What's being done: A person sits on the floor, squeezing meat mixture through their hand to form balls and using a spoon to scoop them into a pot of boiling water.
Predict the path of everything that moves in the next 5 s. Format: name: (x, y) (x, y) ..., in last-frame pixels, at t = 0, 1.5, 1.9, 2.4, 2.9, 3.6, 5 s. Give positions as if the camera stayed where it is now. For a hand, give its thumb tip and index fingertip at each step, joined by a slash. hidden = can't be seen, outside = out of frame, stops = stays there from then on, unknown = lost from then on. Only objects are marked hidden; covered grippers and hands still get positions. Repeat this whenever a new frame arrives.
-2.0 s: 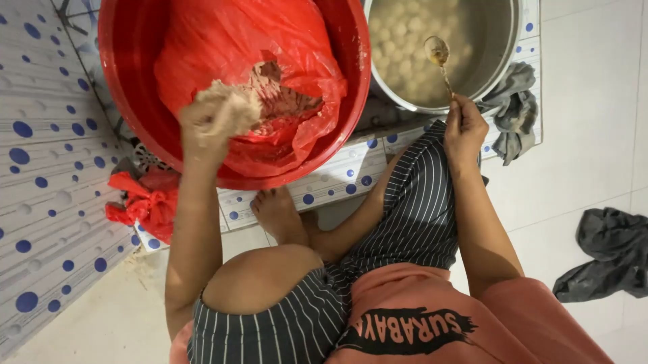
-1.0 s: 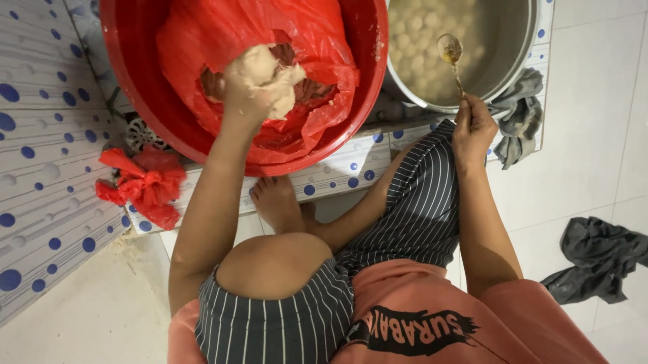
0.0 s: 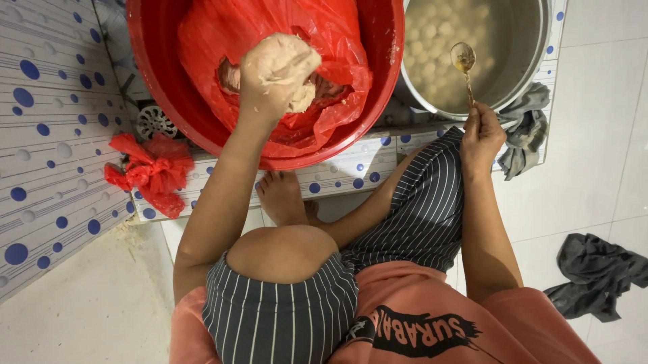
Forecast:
metal spoon: (467, 75) (377, 44) (318, 60) (367, 85) (513, 45) (480, 63) (456, 66)
handful of pale meat mixture: (288, 67) (293, 65) (295, 70) (305, 72) (290, 75) (283, 84) (298, 83)
left hand: (316, 59)/(308, 56) (331, 70)/(314, 50) (329, 69)/(318, 64) (316, 73)/(306, 74) (298, 76)/(289, 80) (297, 92)/(284, 91) (324, 83)/(308, 70)
right hand: (476, 111)/(472, 104) (413, 88)/(403, 76) (370, 99)/(356, 86) (394, 108)/(387, 104) (529, 73)/(515, 64) (492, 99)/(489, 89) (463, 101)/(463, 91)

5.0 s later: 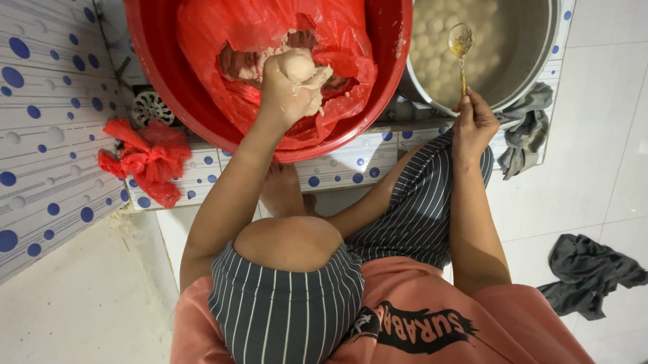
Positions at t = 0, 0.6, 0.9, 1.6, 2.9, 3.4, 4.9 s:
metal spoon: (462, 61) (460, 59) (461, 59) (444, 48) (479, 39) (493, 36) (498, 69)
handful of pale meat mixture: (300, 71) (300, 65) (302, 65) (302, 59) (293, 63) (274, 86) (307, 58)
left hand: (327, 72)/(311, 58) (327, 68)/(312, 55) (317, 49)/(319, 64) (332, 45)/(325, 53) (297, 64)/(287, 71) (279, 94)/(269, 90) (324, 48)/(325, 44)
right hand: (466, 97)/(467, 87) (466, 96)/(466, 87) (466, 96)/(467, 87) (458, 88)/(455, 76) (486, 64)/(476, 75) (501, 56)/(492, 53) (499, 111)/(500, 99)

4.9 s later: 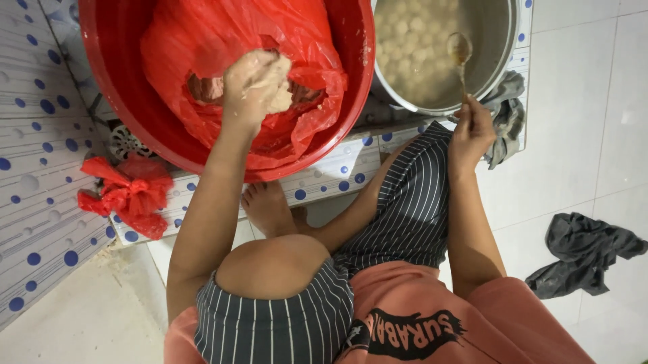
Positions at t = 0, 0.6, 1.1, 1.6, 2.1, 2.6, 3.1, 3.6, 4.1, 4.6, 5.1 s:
metal spoon: (461, 67) (456, 64) (455, 63) (454, 63) (383, 54) (293, 85) (363, 76) (470, 17) (324, 117) (321, 129) (308, 88)
handful of pale meat mixture: (267, 81) (268, 77) (263, 71) (261, 74) (268, 79) (270, 81) (275, 84) (269, 83) (278, 81) (252, 73) (241, 72)
left hand: (283, 69)/(284, 65) (280, 49)/(281, 72) (297, 71)/(278, 60) (290, 74)/(274, 60) (307, 83)/(282, 70) (304, 79)/(290, 70) (284, 81)/(273, 91) (289, 81)/(269, 94) (307, 101)/(294, 73) (280, 71)/(262, 64) (260, 51)/(257, 62)
right hand: (467, 108)/(467, 96) (465, 103)/(464, 93) (464, 101)/(461, 92) (463, 101)/(461, 92) (413, 95)/(408, 85) (352, 116)/(327, 106) (390, 101)/(387, 115) (475, 47)/(474, 39) (353, 134)/(347, 128) (351, 144)/(344, 137) (350, 103)/(336, 99)

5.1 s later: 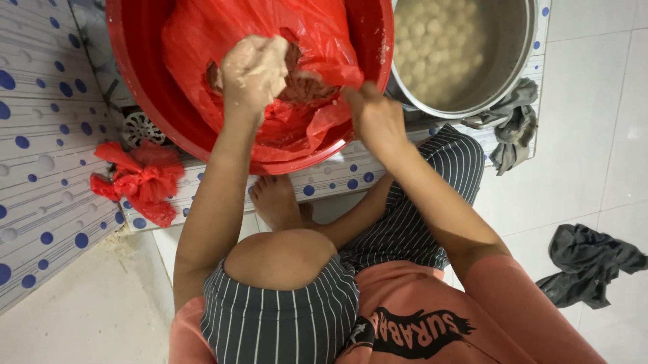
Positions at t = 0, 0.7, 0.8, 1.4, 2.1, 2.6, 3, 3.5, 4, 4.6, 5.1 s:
metal spoon: (326, 85) (350, 79) (358, 79) (368, 67) (363, 61) (317, 80) (333, 106) (491, 39) (351, 105) (347, 118) (410, 72)
handful of pale meat mixture: (263, 65) (283, 67) (284, 69) (288, 68) (291, 72) (291, 77) (293, 83) (291, 81) (291, 72) (271, 79) (282, 76)
left hand: (283, 45)/(280, 56) (310, 59)/(300, 57) (317, 73)/(304, 61) (318, 69)/(309, 58) (327, 82)/(308, 62) (322, 79)/(314, 64) (298, 90)/(300, 88) (304, 81)/(287, 91) (311, 90)/(307, 70) (286, 62)/(276, 63) (283, 56)/(294, 79)
right hand: (366, 102)/(353, 98) (380, 103)/(374, 92) (386, 105)/(382, 94) (398, 100)/(395, 91) (400, 100)/(395, 90) (372, 110)/(353, 100) (370, 126)/(365, 124) (498, 63)/(497, 53) (386, 129)/(377, 120) (382, 135)/(373, 131) (421, 104)/(416, 97)

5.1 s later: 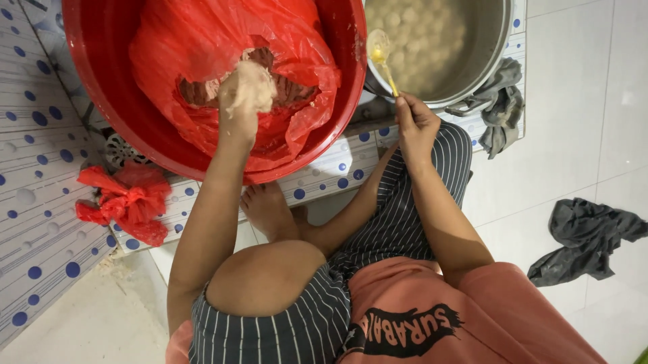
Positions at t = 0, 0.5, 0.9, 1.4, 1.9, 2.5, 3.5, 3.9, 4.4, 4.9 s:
metal spoon: (386, 68) (380, 65) (380, 64) (379, 59) (299, 79) (319, 106) (321, 126) (315, 129) (411, 63) (415, 56)
handful of pale meat mixture: (253, 87) (261, 93) (271, 91) (264, 89) (269, 92) (278, 98) (280, 92) (262, 89) (274, 99) (274, 95)
left hand: (252, 67)/(266, 88) (294, 97)/(276, 83) (303, 97)/(288, 79) (279, 78)/(282, 89) (305, 95)/(285, 94) (282, 101)/(280, 95) (297, 96)/(296, 87) (268, 71)/(277, 78) (293, 105)/(281, 93) (304, 99)/(293, 88)
right hand: (400, 100)/(395, 93) (397, 97)/(392, 91) (395, 97)/(391, 90) (398, 95)/(395, 87) (347, 110)/(344, 101) (355, 127)/(348, 126) (356, 138)/(345, 135) (354, 137)/(343, 133) (429, 91)/(425, 88) (429, 87)/(422, 83)

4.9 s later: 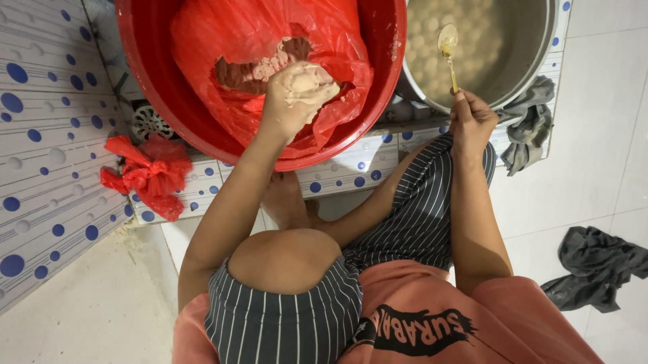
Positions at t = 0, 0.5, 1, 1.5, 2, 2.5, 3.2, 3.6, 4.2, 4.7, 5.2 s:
metal spoon: (450, 61) (450, 58) (444, 57) (349, 73) (332, 102) (475, 85) (451, 64) (457, 55) (452, 59) (452, 55) (454, 51)
handful of pale meat mixture: (307, 84) (310, 84) (303, 75) (314, 80) (306, 93) (279, 85) (272, 120) (290, 91) (292, 110) (300, 112) (264, 86)
left hand: (336, 91)/(327, 79) (334, 80)/(331, 88) (341, 88)/(320, 76) (347, 93)/(331, 75) (322, 102)/(318, 96) (293, 98)/(287, 86) (277, 133)/(270, 129) (291, 101)/(287, 99) (305, 128)/(296, 116) (305, 133)/(302, 118) (289, 81)/(281, 92)
right hand: (460, 93)/(453, 89) (459, 91)/(453, 88) (458, 93)/(452, 87) (389, 109)/(388, 101) (362, 123)/(355, 118) (494, 101)/(492, 96) (468, 94)/(467, 88) (473, 87)/(471, 83) (467, 90)/(466, 86) (465, 87)/(465, 82) (468, 85)/(467, 79)

